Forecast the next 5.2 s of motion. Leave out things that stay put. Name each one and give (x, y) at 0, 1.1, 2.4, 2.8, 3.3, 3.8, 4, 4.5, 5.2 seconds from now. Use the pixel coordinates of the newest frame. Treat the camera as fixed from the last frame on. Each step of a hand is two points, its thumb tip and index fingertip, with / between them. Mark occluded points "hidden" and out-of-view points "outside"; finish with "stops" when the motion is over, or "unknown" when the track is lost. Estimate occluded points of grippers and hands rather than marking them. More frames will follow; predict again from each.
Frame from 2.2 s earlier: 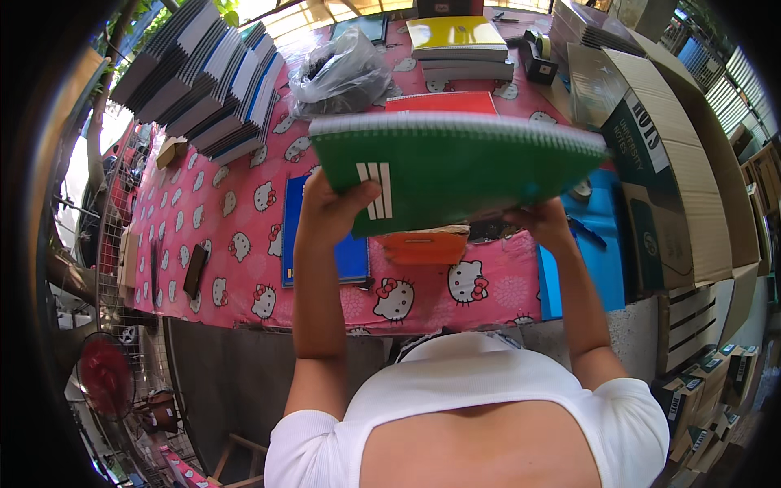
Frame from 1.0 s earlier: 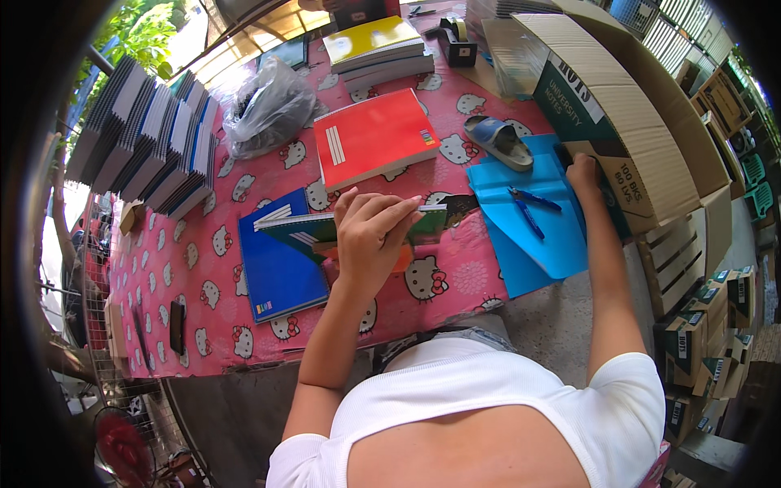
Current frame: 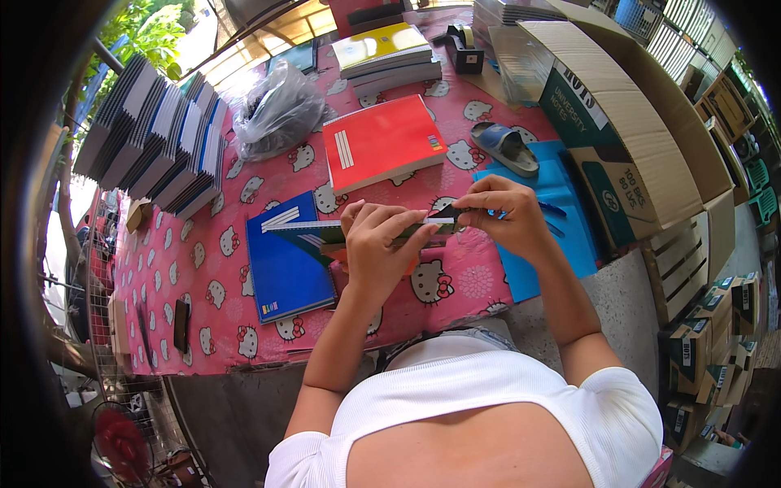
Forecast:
green notebook: (354, 235) (349, 231) (349, 237) (351, 239) (357, 240) (374, 239) (368, 243) (362, 238) (359, 237)
black spiral binding coil: (478, 216) (505, 208) (486, 212) (503, 213) (523, 207) (523, 207) (523, 207) (523, 207) (491, 216)
blue and gray slipper: (504, 148) (504, 148) (504, 148) (504, 148) (504, 148) (504, 148) (504, 148) (485, 139) (438, 196)
left hand: (428, 228)/(420, 212) (426, 225)/(421, 211) (422, 223)/(416, 218) (422, 223)/(415, 220) (416, 224)/(411, 221) (415, 225)/(407, 221) (418, 233)/(409, 222) (418, 234)/(406, 224) (419, 233)/(397, 217)
right hand: (462, 218)/(457, 197) (458, 215)/(450, 204) (440, 216)/(441, 207) (435, 215)/(440, 207) (584, 239)/(661, 186) (729, 271)/(745, 257) (534, 132)/(544, 122) (503, 159)/(509, 146) (462, 205)/(435, 174)

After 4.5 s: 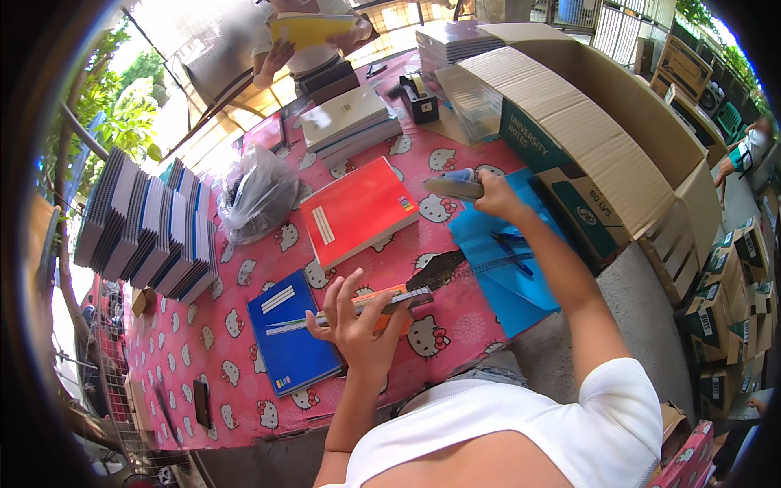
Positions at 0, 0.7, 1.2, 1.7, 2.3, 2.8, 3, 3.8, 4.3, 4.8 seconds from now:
green notebook: (350, 315) (348, 314) (353, 311) (353, 309) (357, 308) (362, 307) stops
black spiral binding coil: (491, 265) (466, 271) (451, 271) (427, 276) (437, 289) (420, 279) (420, 274) (389, 281) (374, 283) (377, 283)
blue and gray slipper: (454, 187) (415, 259) (404, 250) (389, 242) (374, 267) (350, 273) (349, 260) (333, 265) (350, 255) (346, 237)
left hand: (401, 302)/(387, 295) (402, 300)/(378, 291) (385, 300)/(351, 283) (370, 301)/(343, 287) (343, 309)/(319, 301) (335, 308)/(314, 301) (331, 310)/(312, 305) (327, 306)/(300, 302) (329, 307)/(300, 311) (327, 309)/(302, 310)
right hand: (475, 202)/(478, 187) (439, 262)/(408, 239) (426, 263)/(394, 240) (411, 259)/(387, 242) (398, 273)/(368, 254) (373, 279)/(346, 259) (372, 279)/(343, 261) (360, 278)/(331, 263) (375, 274)/(345, 255) (362, 273)/(334, 259)

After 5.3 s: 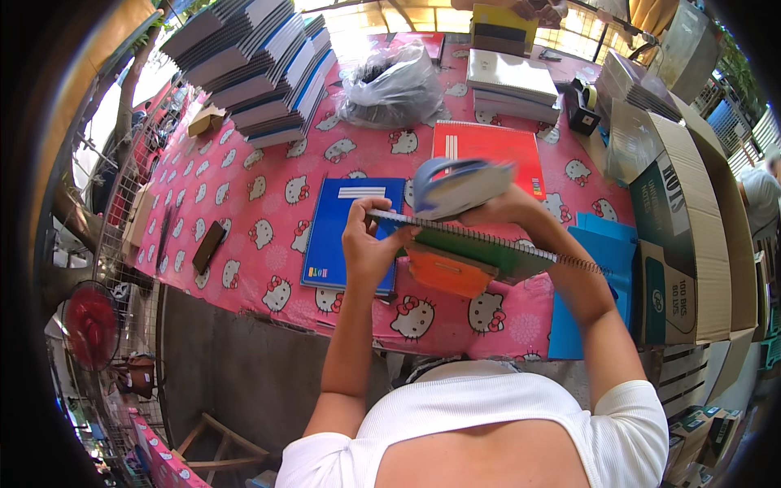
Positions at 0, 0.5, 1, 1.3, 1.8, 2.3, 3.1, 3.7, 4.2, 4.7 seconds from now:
green notebook: (466, 250) (468, 250) (470, 244) (480, 237) (411, 228) (421, 241) stops
black spiral binding coil: (491, 238) (483, 239) (470, 231) (488, 221) (490, 242) (489, 253) stops
blue and gray slipper: (461, 188) (430, 194) (543, 163) (584, 218) stops
blue-handled pliers: (601, 286) (601, 286) (601, 286) (601, 286) (588, 291) (596, 274) (508, 313) (510, 311) stops
left hand: (418, 224)/(387, 202) (394, 223)/(375, 194) (385, 220)/(377, 198) (406, 196)/(398, 185) (471, 295)/(472, 293) (474, 292)/(466, 284) stops
right hand: (461, 220)/(438, 182) (445, 216)/(424, 186) (551, 192)/(558, 169) (596, 241)/(611, 225) (579, 294)/(595, 278) (586, 278)/(599, 261) (490, 327)/(505, 293) unknown

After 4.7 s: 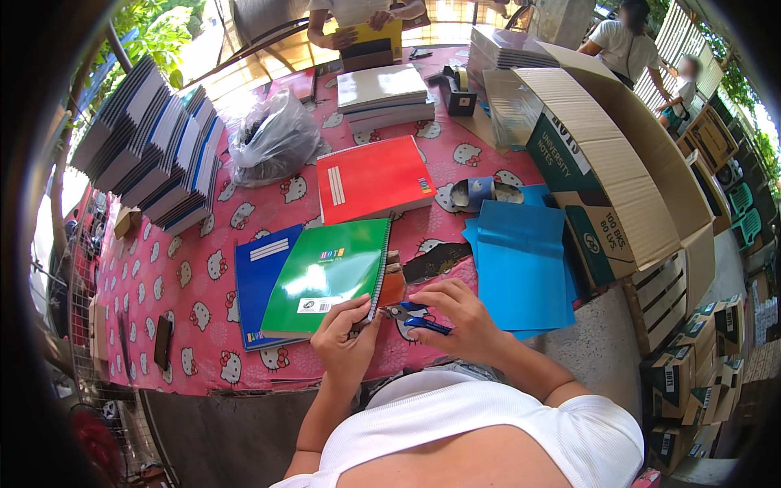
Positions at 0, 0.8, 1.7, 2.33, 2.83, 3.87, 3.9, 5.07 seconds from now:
green notebook: (328, 277) (328, 278) (318, 255) (258, 285) stops
black spiral binding coil: (382, 268) (381, 267) (332, 252) hidden hidden hidden hidden hidden
blue-handled pliers: (415, 316) (418, 314) (425, 294) (514, 262) hidden hidden hidden (524, 263)
left hand: (378, 314)/(368, 303) (380, 310)/(370, 300) (312, 288)/(297, 294) (236, 330)/(230, 332) (346, 272)/(331, 257) (373, 287)/(364, 262) stops

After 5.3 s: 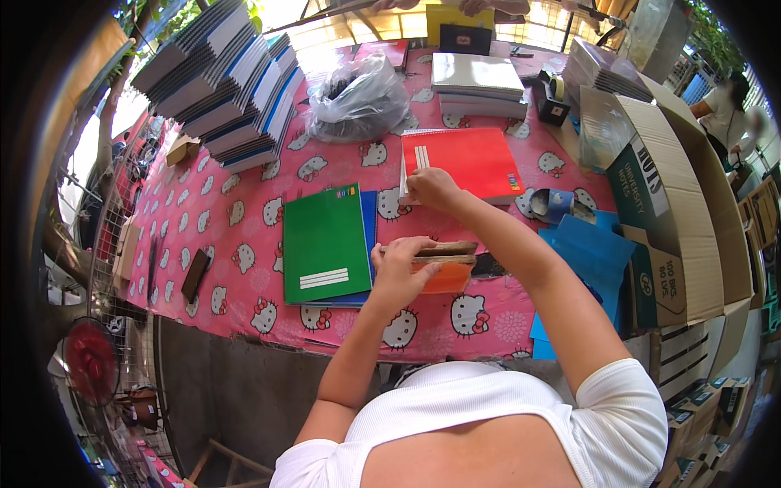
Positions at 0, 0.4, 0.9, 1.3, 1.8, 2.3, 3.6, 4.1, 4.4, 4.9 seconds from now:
red notebook: (461, 163) (458, 161) (466, 160) (466, 163) (450, 172) (435, 193) (428, 211) (430, 213) (427, 211) (436, 243)
yellow notebook: hidden hidden hidden (414, 191) (414, 191) (414, 191) (459, 158) stops
left hand: (434, 265)/(432, 243) (392, 203)/(391, 199) (397, 173)/(407, 180) (402, 187)/(402, 184) (411, 175)/(408, 161) (378, 215)/(371, 187) (371, 212)/(365, 196) (380, 212)/(375, 196) (384, 218)/(380, 209) (365, 241)/(353, 226)
right hand: (409, 194)/(413, 189) (408, 195)/(410, 192) (409, 179)/(413, 178) (415, 175)/(418, 171) (434, 211)/(430, 181) (499, 216)/(505, 200) (477, 186)/(473, 168) (485, 228)/(487, 200) (478, 237)/(479, 214) (486, 257)/(486, 246)

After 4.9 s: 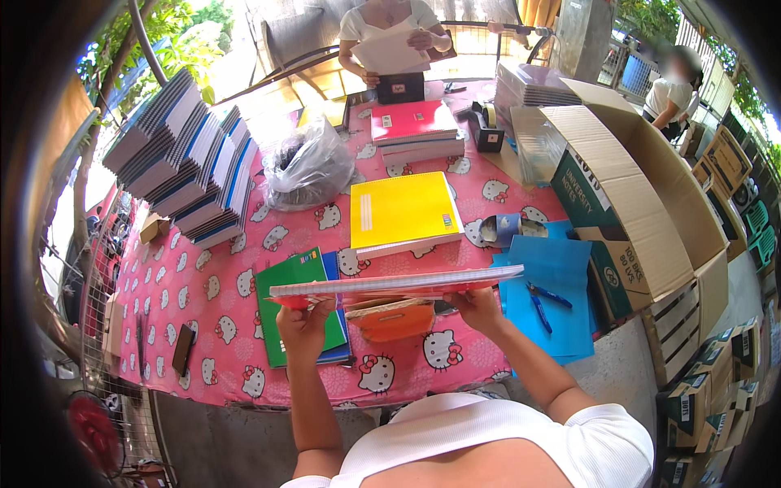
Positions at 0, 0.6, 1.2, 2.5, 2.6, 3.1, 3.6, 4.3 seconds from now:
left hand: (328, 299)/(316, 287) (331, 296)/(316, 284) (367, 307)/(334, 291) (424, 293)/(402, 260) (439, 290)/(434, 257) (448, 291)/(450, 278) stops
right hand: (446, 293)/(443, 283) (443, 290)/(437, 275) (440, 290)/(443, 261) (442, 306)/(450, 289) (441, 307)/(450, 290) (441, 308)/(454, 295) (450, 310)/(457, 294) (582, 261)/(584, 256)

